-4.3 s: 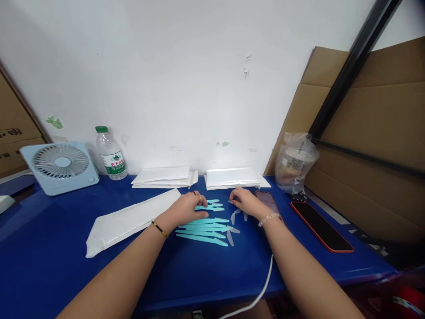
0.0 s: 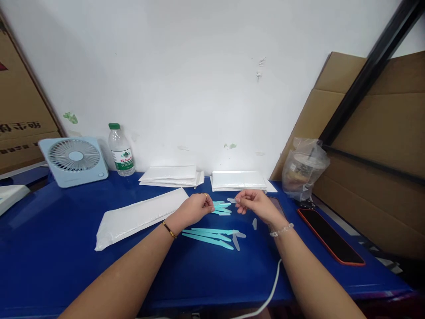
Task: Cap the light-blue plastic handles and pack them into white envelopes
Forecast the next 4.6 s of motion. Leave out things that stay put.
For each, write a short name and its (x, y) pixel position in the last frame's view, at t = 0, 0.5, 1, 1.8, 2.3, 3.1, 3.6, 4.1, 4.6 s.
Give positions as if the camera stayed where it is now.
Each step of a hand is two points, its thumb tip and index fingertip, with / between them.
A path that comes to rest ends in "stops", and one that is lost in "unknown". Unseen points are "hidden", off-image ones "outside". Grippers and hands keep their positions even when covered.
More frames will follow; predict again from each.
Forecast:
light-blue plastic handle: (214, 231) (214, 231) (219, 229) (218, 219) (215, 218) hidden hidden hidden hidden
light-blue plastic handle: (207, 234) (207, 234) (207, 234) (207, 234) (207, 234) (207, 234) (217, 208) (220, 203) (221, 204)
clear plastic cap: (254, 224) (254, 224) (248, 223) (232, 220) (225, 219) hidden hidden hidden hidden
clear plastic cap: (236, 242) (236, 242) (236, 242) (236, 242) (236, 242) (236, 242) (236, 201) (232, 201) (228, 202)
left hand: (214, 208)/(211, 208) (215, 209)/(213, 209) (215, 231)/(214, 228) (209, 218)/(209, 219) (210, 206)/(199, 197) (216, 218)/(217, 208) (218, 214)/(216, 214) (219, 209)/(215, 208) (219, 208)/(215, 208)
right hand: (237, 199)/(237, 201) (228, 205)/(228, 207) (253, 225)/(250, 221) (238, 221)/(237, 216) (231, 221)/(230, 217) (242, 252)/(233, 242) (235, 204)/(232, 201) (232, 200)/(231, 198) (229, 202)/(226, 200)

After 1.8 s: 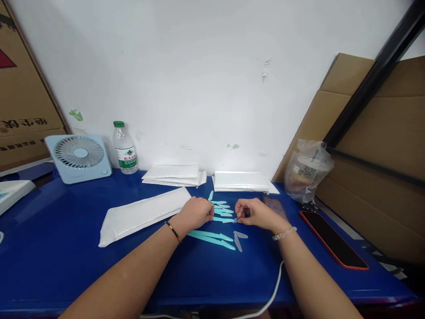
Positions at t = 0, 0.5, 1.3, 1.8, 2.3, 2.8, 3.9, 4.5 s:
light-blue plastic handle: (211, 234) (211, 234) (211, 234) (220, 207) (223, 203) (224, 204) hidden hidden
light-blue plastic handle: (211, 240) (211, 240) (211, 240) (211, 240) (211, 240) (211, 240) (222, 218) (223, 217)
clear plastic cap: (238, 243) (238, 243) (238, 242) (238, 201) (234, 201) (230, 202) hidden hidden
clear plastic cap: (242, 235) (242, 235) (242, 235) (242, 235) (242, 235) (242, 235) (240, 219) (233, 218)
left hand: (211, 218)/(211, 219) (212, 205)/(201, 196) (218, 218)/(219, 207) (221, 214)/(218, 214) (222, 209)/(217, 208) (221, 208)/(218, 207) (218, 220)/(214, 221) (220, 220)/(217, 220)
right hand: (240, 222)/(239, 216) (233, 221)/(232, 217) (244, 252)/(235, 242) (238, 205)/(235, 201) (235, 200)/(233, 198) (232, 202)/(229, 200) (237, 221)/(234, 221) (233, 220)/(230, 219)

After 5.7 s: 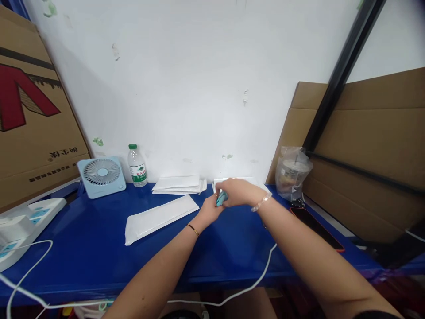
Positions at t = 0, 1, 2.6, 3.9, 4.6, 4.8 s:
white padded envelope: (159, 217) (159, 217) (211, 209) (201, 207) (199, 188) (229, 168)
bundle of capped light-blue handles: (221, 198) (250, 257) (228, 206) hidden hidden hidden
left hand: (227, 204)/(224, 203) (262, 286)/(266, 287) (217, 198)/(220, 197) (191, 196)/(202, 193) (185, 193)/(198, 190) (184, 195)/(190, 196)
right hand: (226, 205)/(220, 195) (248, 246)/(248, 261) (210, 214)/(212, 209) (208, 216)/(200, 202) (222, 188)/(220, 190) (249, 169)/(248, 175)

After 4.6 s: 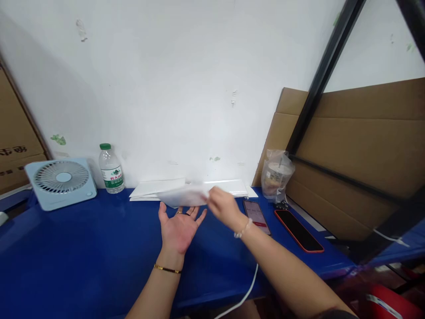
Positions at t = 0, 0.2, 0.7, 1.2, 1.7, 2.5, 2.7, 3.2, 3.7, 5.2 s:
white padded envelope: (183, 196) (217, 172) (226, 184) stops
white padded envelope: (156, 187) (156, 187) (156, 187) (158, 217) (165, 198) (112, 177) (142, 175) (149, 234) (135, 242) (135, 242)
bunch of light-blue handles: hidden hidden hidden hidden hidden (209, 218) (207, 226) (206, 237) stops
left hand: (167, 202)/(183, 197) (167, 204)/(174, 203) (163, 209)/(166, 209) (145, 208)/(164, 201) (181, 197)/(184, 192) (159, 181)/(156, 171) (168, 186)/(155, 173) (170, 240)/(168, 213) (198, 221)/(199, 216) (198, 224)/(196, 226)
right hand: (209, 196)/(207, 197) (237, 173)/(235, 178) (192, 181)/(197, 185) (189, 210)/(179, 205) (220, 220)/(209, 217) (218, 207)/(220, 215) (220, 207)/(223, 218) (213, 211)/(214, 219) (218, 221)/(216, 221) (220, 223)/(221, 222)

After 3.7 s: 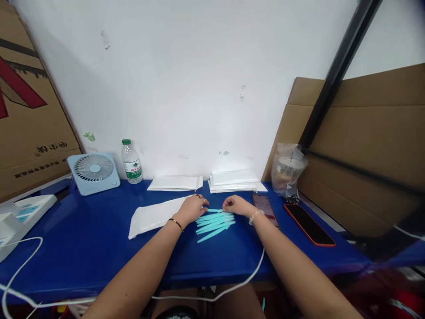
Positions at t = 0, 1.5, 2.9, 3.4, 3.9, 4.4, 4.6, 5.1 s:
light-blue plastic handle: hidden hidden (216, 223) (216, 223) (218, 224) (211, 210) hidden hidden
light-blue plastic handle: hidden hidden hidden (215, 227) (215, 227) (215, 227) (215, 226) (215, 212)
left hand: (207, 208)/(208, 205) (207, 211)/(205, 213) (212, 216)/(209, 217) (211, 219)/(207, 218) (211, 223)/(208, 220) (205, 213)/(202, 212) (212, 223)/(208, 219) (212, 220)/(208, 217)
right hand: (226, 210)/(224, 210) (228, 212)/(229, 211) (229, 213)/(230, 212) (230, 220)/(231, 217) (232, 224)/(232, 220) (232, 212)/(233, 210) (230, 225)/(231, 221) (233, 223)/(233, 218)

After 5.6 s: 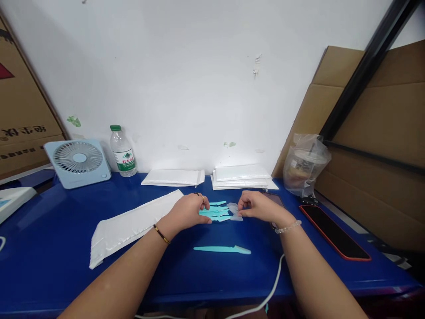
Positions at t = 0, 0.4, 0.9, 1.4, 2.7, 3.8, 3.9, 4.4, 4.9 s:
light-blue plastic handle: (222, 249) (222, 225) (215, 194) (214, 191) (219, 192) (217, 194) (217, 194) (217, 194) hidden
clear plastic cap: hidden (234, 208) (238, 191) (233, 187) (232, 194) hidden hidden hidden hidden
left hand: (213, 224)/(209, 215) (219, 229)/(214, 229) (209, 198)/(207, 203) (204, 192)/(206, 197) (206, 206)/(207, 204) (204, 200)/(203, 204) (204, 201)/(205, 205) (202, 196)/(202, 193) (207, 211)/(207, 213)
right hand: (239, 213)/(241, 212) (236, 211)/(233, 211) (242, 191)/(240, 192) (239, 186)/(237, 190) (235, 195)/(234, 195) (233, 200)/(231, 202) (231, 200)/(229, 203) (230, 202)/(227, 196) (232, 211)/(232, 209)

